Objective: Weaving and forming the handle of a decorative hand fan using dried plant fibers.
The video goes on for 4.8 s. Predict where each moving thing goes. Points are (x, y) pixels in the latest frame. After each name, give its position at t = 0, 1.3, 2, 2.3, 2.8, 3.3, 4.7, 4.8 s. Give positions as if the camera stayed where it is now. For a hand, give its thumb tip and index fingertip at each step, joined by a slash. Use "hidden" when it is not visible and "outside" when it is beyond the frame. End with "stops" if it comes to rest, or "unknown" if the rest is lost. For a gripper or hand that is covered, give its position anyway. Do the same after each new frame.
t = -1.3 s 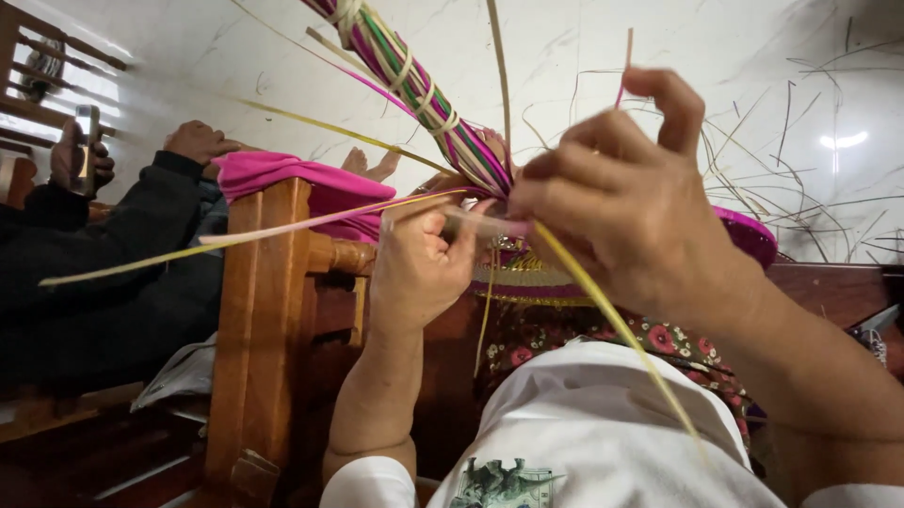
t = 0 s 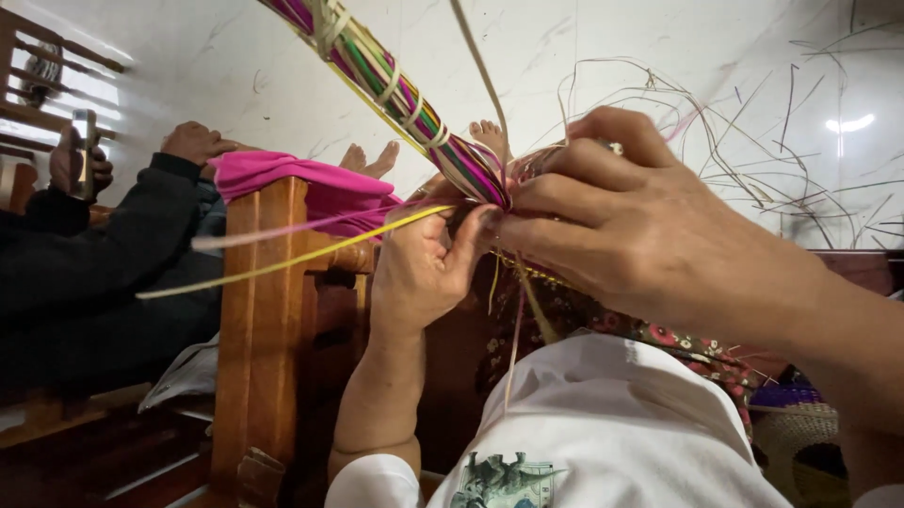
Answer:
woven hand fan with multicolored fiber handle: (506, 209) (513, 215) (516, 211) (534, 214) (535, 218) (523, 206) (514, 205) (509, 203)
left hand: (487, 215)/(428, 266) (495, 218)/(514, 188) (517, 226)/(490, 246) (524, 213)/(531, 207) (527, 212)/(530, 196) (508, 214)/(509, 196) (518, 220)/(510, 210) (510, 211)/(507, 203)
right hand: (515, 245)/(495, 231) (593, 248)/(577, 251) (577, 116)/(627, 107) (546, 252)/(555, 230) (570, 243)/(556, 232) (539, 218)/(506, 219) (516, 205)/(500, 224) (509, 205)/(495, 218)

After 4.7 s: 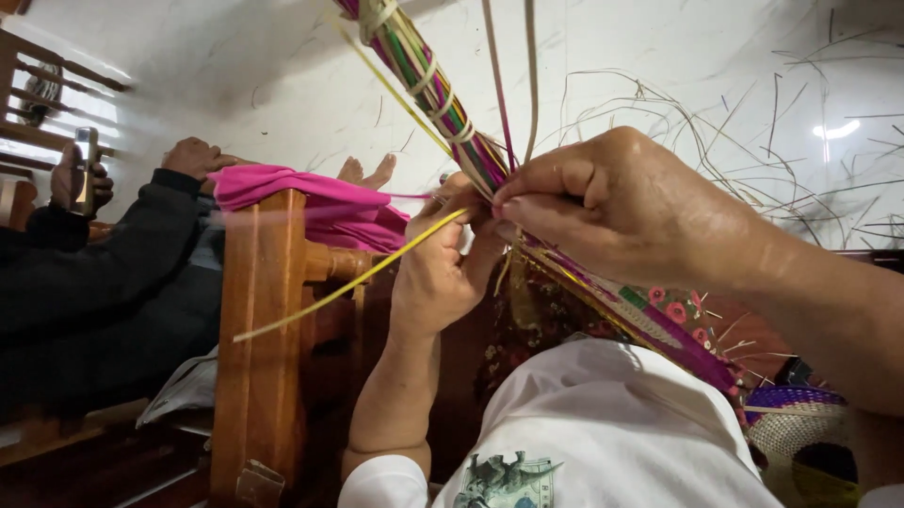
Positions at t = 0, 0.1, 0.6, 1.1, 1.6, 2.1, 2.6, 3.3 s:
woven hand fan with multicolored fiber handle: (506, 209) (501, 207) (475, 207) (473, 208) (458, 202) (458, 238) (453, 255) (458, 242)
left hand: (510, 223)/(502, 214) (502, 215)/(500, 208) (474, 211)/(459, 241) (479, 220)/(482, 203) (459, 219)/(427, 261) (440, 239)/(461, 221) (436, 258)/(450, 241) (440, 246)/(455, 224)
right hand: (507, 208)/(493, 227) (501, 208)/(488, 221) (494, 220)/(465, 204) (441, 157)/(465, 153) (440, 244)/(459, 250) (476, 351)/(490, 339) (475, 285)/(469, 265) (479, 268)/(487, 254)

